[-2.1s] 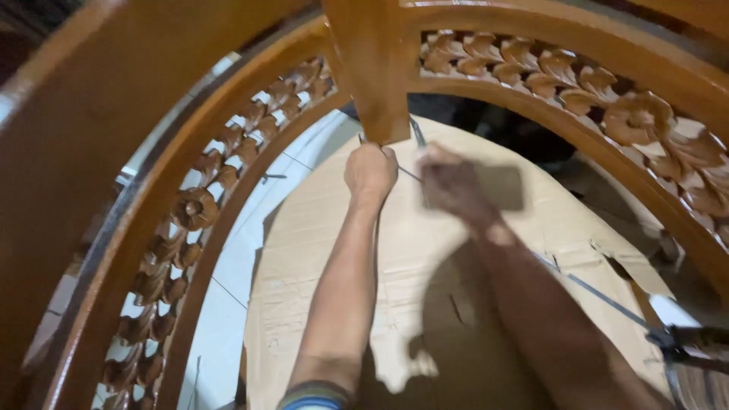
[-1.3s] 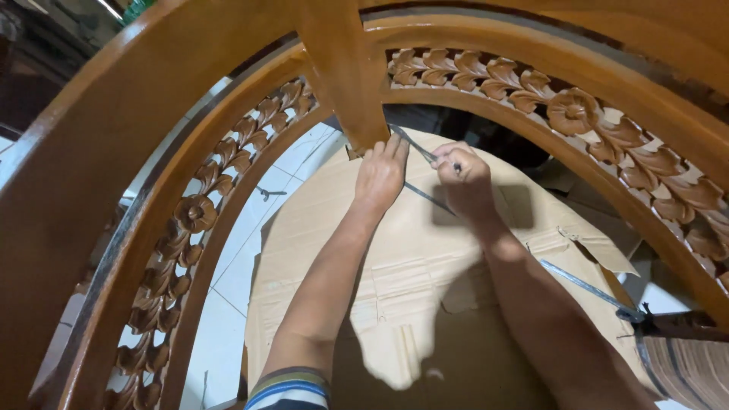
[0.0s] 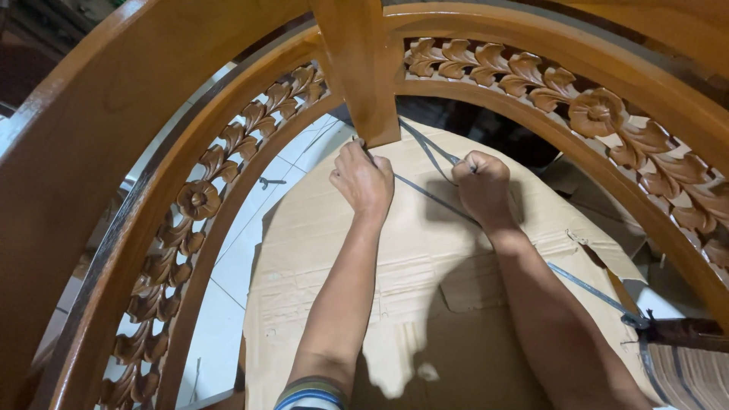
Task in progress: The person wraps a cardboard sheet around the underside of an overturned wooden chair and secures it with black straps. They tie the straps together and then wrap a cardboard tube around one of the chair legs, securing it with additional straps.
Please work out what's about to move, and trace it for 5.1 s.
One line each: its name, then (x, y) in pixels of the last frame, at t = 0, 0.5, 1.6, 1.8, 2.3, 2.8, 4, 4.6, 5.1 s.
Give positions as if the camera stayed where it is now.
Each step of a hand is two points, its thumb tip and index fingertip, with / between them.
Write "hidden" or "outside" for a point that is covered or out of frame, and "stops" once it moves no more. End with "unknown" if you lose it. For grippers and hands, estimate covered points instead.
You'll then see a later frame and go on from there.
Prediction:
black plastic strap: (431, 148) (432, 153) (425, 158) (428, 160) (429, 223) (415, 297) outside outside outside
left hand: (375, 163)/(361, 144) (355, 133)/(361, 132) (353, 141)/(348, 136) (362, 169)/(354, 157) (414, 346)/(403, 319) (417, 364)/(420, 340) outside outside outside
right hand: (462, 170)/(471, 185) (459, 173)/(466, 188) (454, 181)/(456, 192) (449, 187)/(457, 200) (446, 276)/(449, 280) (426, 405)/(418, 399) (419, 363)/(419, 362) outside outside

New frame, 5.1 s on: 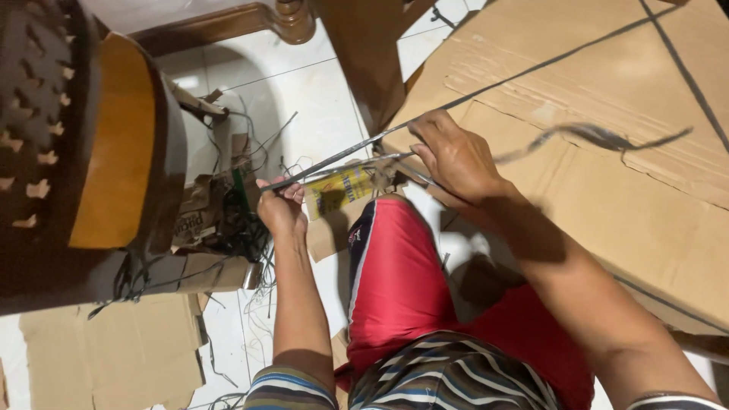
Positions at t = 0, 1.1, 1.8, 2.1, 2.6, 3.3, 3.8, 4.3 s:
black plastic strap: (364, 143) (343, 158) (364, 142) (392, 137) (415, 141) (419, 117) (447, 92) (467, 84)
left hand: (260, 182)/(283, 179) (228, 181)/(251, 188) (335, 134)/(352, 134) (340, 107)/(352, 114) (364, 109)/(373, 119) (360, 118)/(369, 118) (365, 116)/(373, 111) (366, 117)/(371, 108)
right hand: (416, 148)/(411, 129) (379, 145)/(384, 150) (377, 136)/(386, 143) (378, 136)/(381, 132) (428, 84)/(437, 59) (443, 46)/(445, 51) (514, 65)/(505, 73) (564, 70)/(554, 77)

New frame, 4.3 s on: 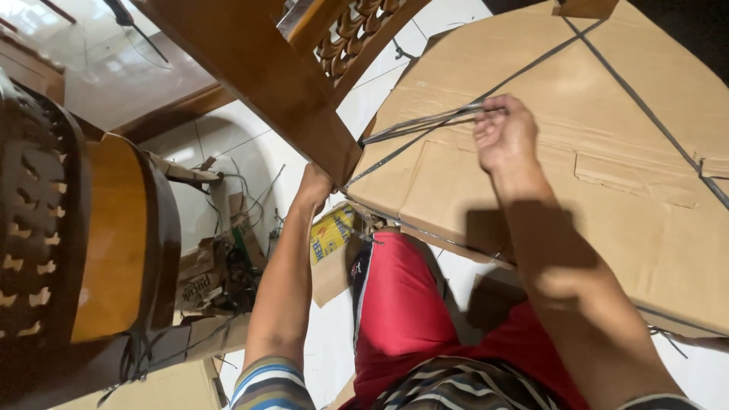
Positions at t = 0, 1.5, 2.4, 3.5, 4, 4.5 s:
black plastic strap: (416, 123) (516, 158) (516, 143) (512, 151) (516, 143) (506, 152)
left hand: (331, 167)/(335, 158) (630, 170)/(623, 172) (650, 135)/(638, 138) (627, 151)/(626, 156) (640, 152)/(636, 150) (640, 148)/(631, 154)
right hand: (501, 96)/(493, 103) outside outside outside (673, 171)/(673, 163) (629, 168)/(639, 166)

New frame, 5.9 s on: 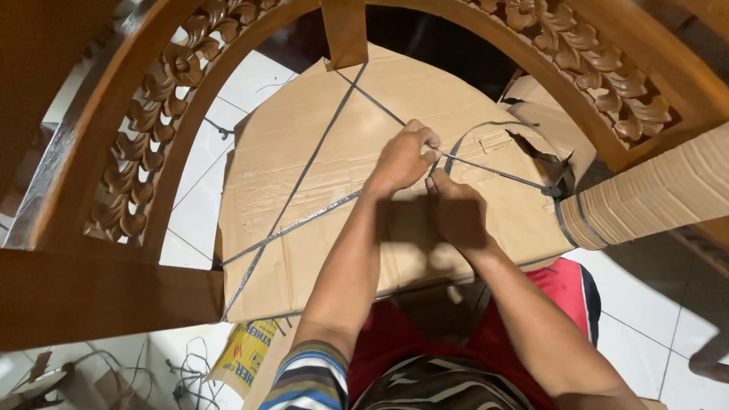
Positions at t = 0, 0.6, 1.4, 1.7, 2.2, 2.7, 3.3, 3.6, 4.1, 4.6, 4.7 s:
black plastic strap: (347, 199) (391, 176) (305, 210) (302, 207) (352, 197) (360, 198) (363, 199) stops
left hand: (436, 155)/(436, 148) (349, 140)/(325, 123) (327, 138)/(336, 146) (341, 140)/(340, 144) (417, 163)/(410, 159) (427, 167)/(423, 170) (434, 168)/(426, 170) (432, 169)/(427, 171) (437, 168)/(437, 169) (437, 161)/(430, 169) (436, 161)/(429, 172)
right hand: (429, 181)/(437, 186) (429, 210)/(428, 210) (305, 125)/(311, 137) (360, 163)/(363, 174) (487, 199)/(481, 225) (489, 209)/(486, 231) (451, 219)/(443, 250) (435, 233)/(437, 255) (525, 134)/(518, 164) (510, 71)/(513, 61) (511, 87)/(532, 44)

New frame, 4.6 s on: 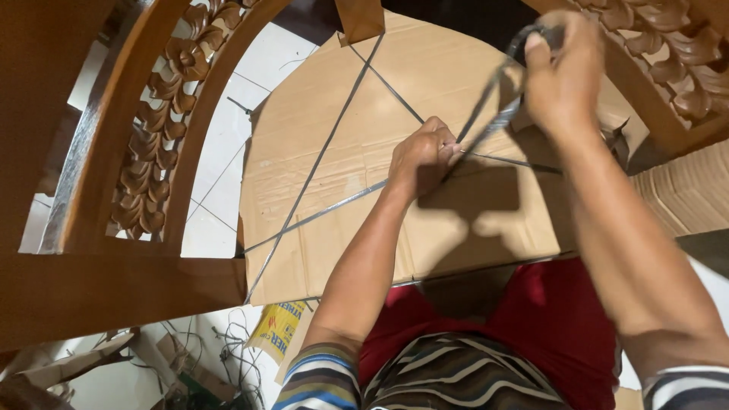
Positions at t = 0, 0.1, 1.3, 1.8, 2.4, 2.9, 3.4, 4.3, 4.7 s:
black plastic strap: (376, 187) (376, 188) (372, 189) (371, 189) (362, 193) (362, 194) (361, 193) (439, 155) (443, 151)
left hand: (455, 146)/(449, 155) (455, 146)/(447, 159) (456, 145)/(450, 153) (453, 148)/(452, 152) (455, 146)/(453, 148) (458, 146)/(455, 145) (449, 143)/(445, 139) (426, 157)/(441, 153) (436, 158)/(441, 148)
right hand: (539, 42)/(543, 29) (533, 67)/(563, 11) (547, 230)/(542, 223) (465, 154)/(471, 145) (463, 150)/(476, 159) (474, 151)/(479, 161) (457, 200)/(454, 179) (428, 196)/(433, 198) (440, 180)/(436, 178)

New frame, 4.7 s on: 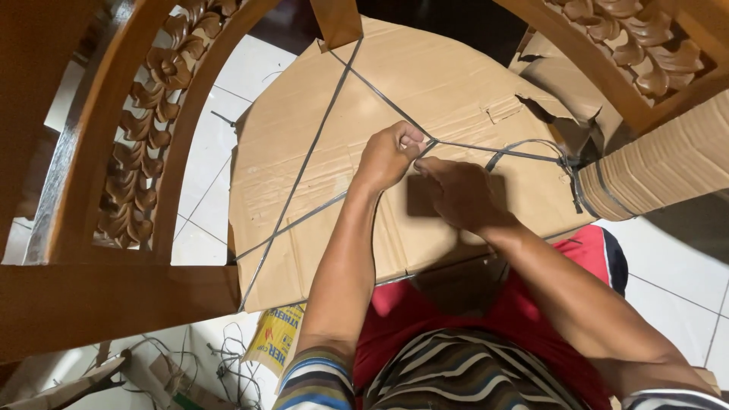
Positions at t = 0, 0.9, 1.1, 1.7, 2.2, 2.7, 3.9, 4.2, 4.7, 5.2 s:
black plastic strap: (428, 146) (425, 148) (427, 142) (440, 128) (446, 136) (441, 134) (428, 134) (423, 131) (429, 132) (422, 132)
left hand: (422, 153)/(426, 144) (432, 161)/(429, 147) (442, 146)/(434, 143) (433, 133)/(435, 136) (435, 130)/(434, 137) (437, 130)/(432, 140) (422, 133)/(424, 139) (416, 135)/(419, 135) stops
right hand: (427, 174)/(423, 173) (427, 160)/(416, 153) (453, 134)/(435, 128) (458, 114)/(455, 115) (452, 172)/(453, 149) (427, 152)/(419, 148) (430, 125)/(436, 126) (428, 130)/(429, 137) (439, 126)/(435, 130) (422, 136)/(433, 141)

